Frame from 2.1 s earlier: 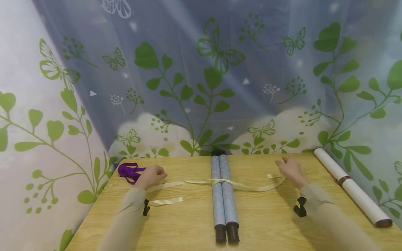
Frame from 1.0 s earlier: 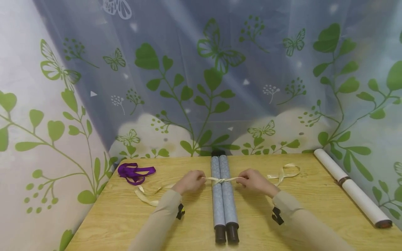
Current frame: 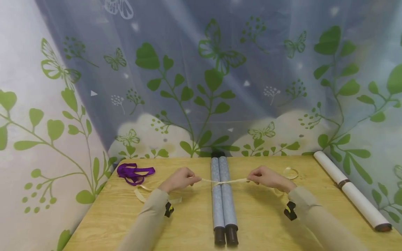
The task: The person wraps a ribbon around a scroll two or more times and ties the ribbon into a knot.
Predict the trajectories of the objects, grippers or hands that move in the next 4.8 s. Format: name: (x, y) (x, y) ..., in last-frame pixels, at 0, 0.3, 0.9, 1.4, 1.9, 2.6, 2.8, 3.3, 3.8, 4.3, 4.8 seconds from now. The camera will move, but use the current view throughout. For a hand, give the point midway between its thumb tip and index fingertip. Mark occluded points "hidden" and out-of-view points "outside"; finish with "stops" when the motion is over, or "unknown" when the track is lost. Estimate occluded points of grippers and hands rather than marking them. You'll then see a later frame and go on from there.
left hand: (195, 178) (193, 165) (213, 153) (218, 149) (218, 150) (219, 152) (219, 153) (219, 153) (220, 154) stops
right hand: (247, 177) (248, 174) (255, 167) (268, 158) unknown

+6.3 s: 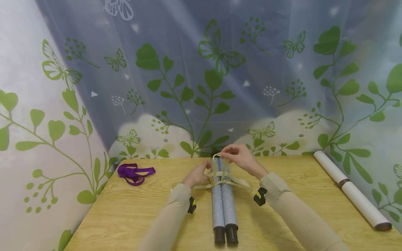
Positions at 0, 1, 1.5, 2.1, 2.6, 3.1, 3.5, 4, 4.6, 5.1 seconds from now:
left hand: (210, 169) (200, 159) (203, 166) (226, 173) (218, 167) (216, 161) (217, 154) stops
right hand: (221, 153) (222, 153) (221, 152) (221, 152) (221, 152) (220, 152) (219, 153) (223, 155) (222, 183) (225, 174)

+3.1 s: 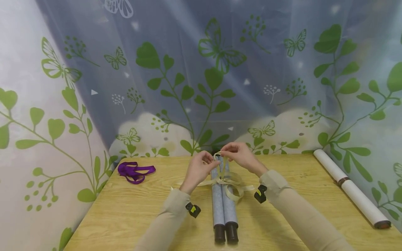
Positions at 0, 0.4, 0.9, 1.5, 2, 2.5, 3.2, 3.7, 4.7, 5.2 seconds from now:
left hand: (216, 160) (217, 152) stops
right hand: (220, 151) (219, 152) (223, 153) (222, 181) (226, 173) (230, 173) (233, 184) (228, 183) (227, 172) (227, 173)

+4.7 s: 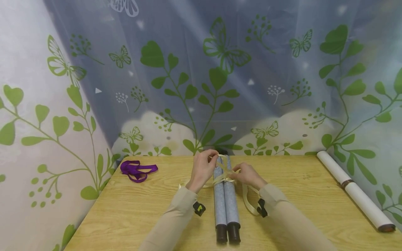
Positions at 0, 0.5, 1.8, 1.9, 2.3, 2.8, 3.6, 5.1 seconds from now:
left hand: (218, 153) (219, 153) (205, 163) (204, 165) (196, 170) (189, 175) (181, 179) (192, 158)
right hand: (230, 172) (230, 174) (235, 166) (237, 166) (243, 167) (249, 169) (256, 173) (254, 161)

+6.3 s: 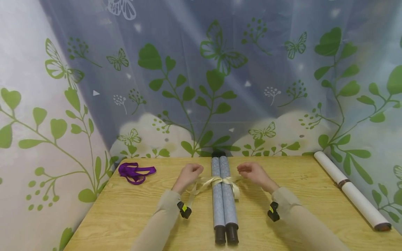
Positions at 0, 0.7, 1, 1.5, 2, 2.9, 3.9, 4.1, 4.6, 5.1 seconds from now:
blue-gray double scroll: (223, 197) (223, 197) (223, 197) (225, 197) (230, 199) (255, 195) (284, 195) (292, 195) (307, 196) (321, 196)
cream ribbon: (223, 181) (223, 181) (223, 180) (221, 181) (223, 182) (242, 181) (266, 183) (274, 183) (288, 183) (300, 184)
left hand: (204, 165) (211, 176) (214, 179) (216, 180) (220, 181) (215, 180) (209, 181) stops
right hand: (237, 168) (233, 172) (229, 172) (226, 172) (224, 178) (249, 178) (275, 179) (281, 179) (296, 180) (308, 180)

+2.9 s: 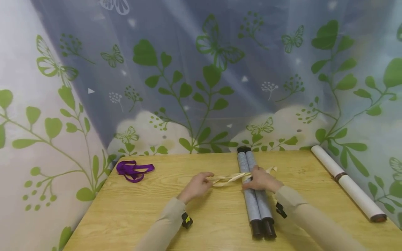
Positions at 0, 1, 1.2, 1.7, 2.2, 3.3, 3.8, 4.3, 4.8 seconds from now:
blue-gray double scroll: (253, 190) (282, 190) (289, 190) (305, 190) (318, 190) hidden (322, 190) stops
cream ribbon: (241, 177) (264, 178) (272, 178) (286, 178) (297, 178) hidden (314, 176) stops
left hand: (213, 176) (208, 178) (208, 179) (208, 179) (207, 179) (207, 178) (195, 174) (183, 171) (165, 170)
right hand: (247, 173) (273, 175) (279, 175) (294, 175) (306, 175) unknown

